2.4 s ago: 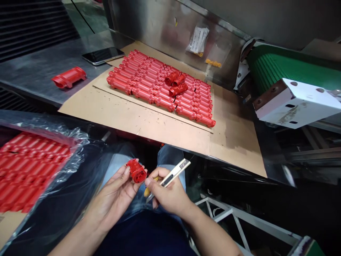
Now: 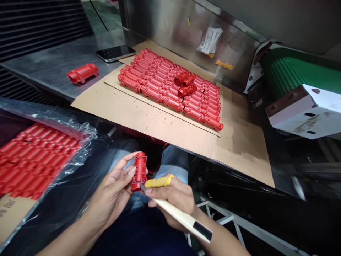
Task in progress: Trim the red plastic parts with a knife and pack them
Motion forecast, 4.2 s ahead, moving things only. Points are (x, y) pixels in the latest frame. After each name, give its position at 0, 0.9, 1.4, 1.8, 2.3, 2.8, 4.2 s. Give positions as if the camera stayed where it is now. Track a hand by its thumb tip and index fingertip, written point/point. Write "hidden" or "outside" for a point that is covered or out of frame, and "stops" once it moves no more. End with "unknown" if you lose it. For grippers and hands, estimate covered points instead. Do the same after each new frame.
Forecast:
red plastic tube part: (140, 171) (138, 174) (136, 175) (138, 182) (136, 183) (135, 174) (136, 179)
cream utility knife: (178, 215) (180, 218) (192, 205) (170, 230) (178, 225) (178, 211) (172, 213)
left hand: (139, 165)/(140, 152) (138, 167)/(139, 154) (136, 167)/(144, 156) (140, 172)/(152, 165) (138, 170)/(148, 163) (135, 176)/(126, 168) (141, 184)/(134, 179)
right hand: (149, 200)/(145, 195) (150, 206)/(145, 197) (165, 185)/(161, 180) (136, 218)/(127, 208) (148, 210)/(141, 205) (155, 191)/(151, 182) (148, 193)/(143, 186)

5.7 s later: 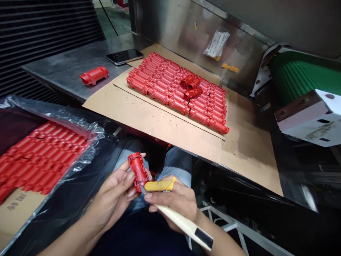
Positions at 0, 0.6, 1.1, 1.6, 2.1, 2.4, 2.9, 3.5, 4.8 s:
red plastic tube part: (139, 171) (142, 174) (142, 176) (143, 180) (144, 179) (144, 178) (144, 177) (142, 174) (144, 185)
cream utility knife: (180, 221) (176, 228) (185, 200) (184, 217) (183, 226) (183, 222) (182, 224) (180, 225) hidden
left hand: (138, 169)/(144, 155) (140, 171)/(147, 160) (140, 174)/(148, 160) (140, 175)/(148, 157) (142, 174)/(149, 157) (142, 174)/(148, 157) (144, 171)/(149, 157) (140, 170)/(144, 152) (147, 174)/(159, 166)
right hand: (149, 209)/(144, 198) (147, 205)/(143, 200) (155, 198)/(155, 194) (150, 219)/(147, 209) (149, 215)/(144, 206) (150, 210)/(146, 204) unknown

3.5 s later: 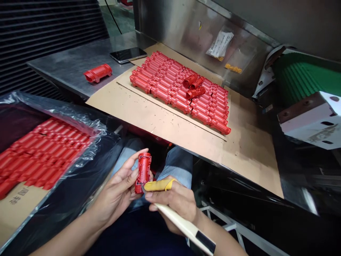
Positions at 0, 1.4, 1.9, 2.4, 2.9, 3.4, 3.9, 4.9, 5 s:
red plastic tube part: (143, 172) (145, 183) (146, 183) (145, 180) (136, 172) (136, 175) (134, 174) (137, 173) (137, 172)
cream utility knife: (181, 223) hidden (174, 229) (186, 232) (185, 220) (184, 218) (185, 216) (189, 207) (187, 212)
left hand: (142, 168)/(146, 150) (148, 172)/(160, 164) (149, 172)/(159, 166) (148, 167)/(159, 160) (142, 174)/(134, 157) (142, 177)/(135, 159) (140, 177)/(132, 158) (138, 174)/(134, 152) (137, 174)/(134, 151)

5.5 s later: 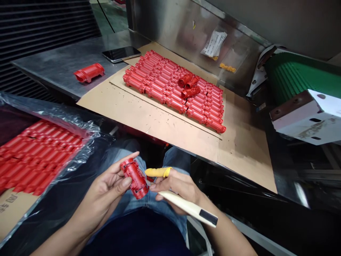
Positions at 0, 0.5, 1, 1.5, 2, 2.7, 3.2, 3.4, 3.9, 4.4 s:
red plastic tube part: (135, 178) (137, 178) (130, 180) (126, 180) (126, 183) (136, 177) (129, 173) (131, 172) (133, 173) (139, 181)
cream utility knife: (185, 206) (181, 167) (176, 221) (180, 218) (180, 220) (182, 184) (186, 204) (175, 218) (171, 232) (178, 201)
left hand: (132, 175)/(136, 154) (137, 178)/(134, 152) (136, 183)/(131, 165) (133, 183)/(123, 165) (135, 186)/(126, 166) (135, 181)/(130, 155) (127, 171)/(129, 151) (127, 169)/(131, 151) (131, 169)/(136, 153) (138, 180)/(135, 166)
right hand: (156, 199)/(149, 194) (167, 168)/(162, 170) (149, 194)/(144, 184) (160, 188)/(153, 180) (152, 198)/(145, 189) (154, 185)/(155, 179) (155, 236)/(151, 225) (143, 208)/(138, 199) (140, 205)/(133, 204) (152, 184)/(147, 176)

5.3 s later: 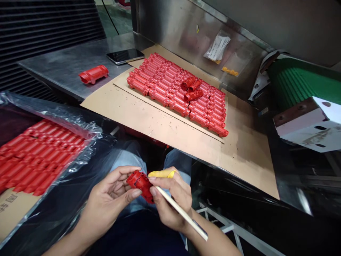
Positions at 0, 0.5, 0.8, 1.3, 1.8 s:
red plastic tube part: (141, 185) (141, 183) (140, 185) (134, 181) (140, 187)
cream utility knife: (180, 210) (185, 214) (177, 212) (164, 225) (191, 188)
left hand: (142, 187)/(137, 171) (140, 183)/(134, 168) (142, 187)/(137, 171) (144, 185)/(135, 172) (135, 181)/(133, 166)
right hand: (155, 190)/(149, 181) (159, 192)/(155, 184) (152, 195)/(149, 185) (147, 194)/(141, 188) (171, 194)/(167, 187)

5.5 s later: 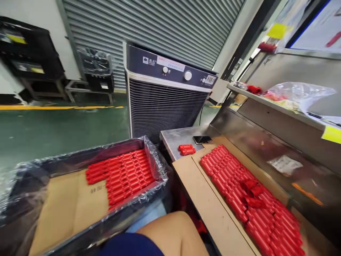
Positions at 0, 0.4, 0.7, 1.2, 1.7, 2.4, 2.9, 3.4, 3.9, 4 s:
red plastic tube part: (248, 185) (248, 185) (245, 177) (221, 195) (202, 241) (204, 244) (200, 239) (196, 227) (196, 230) (196, 230)

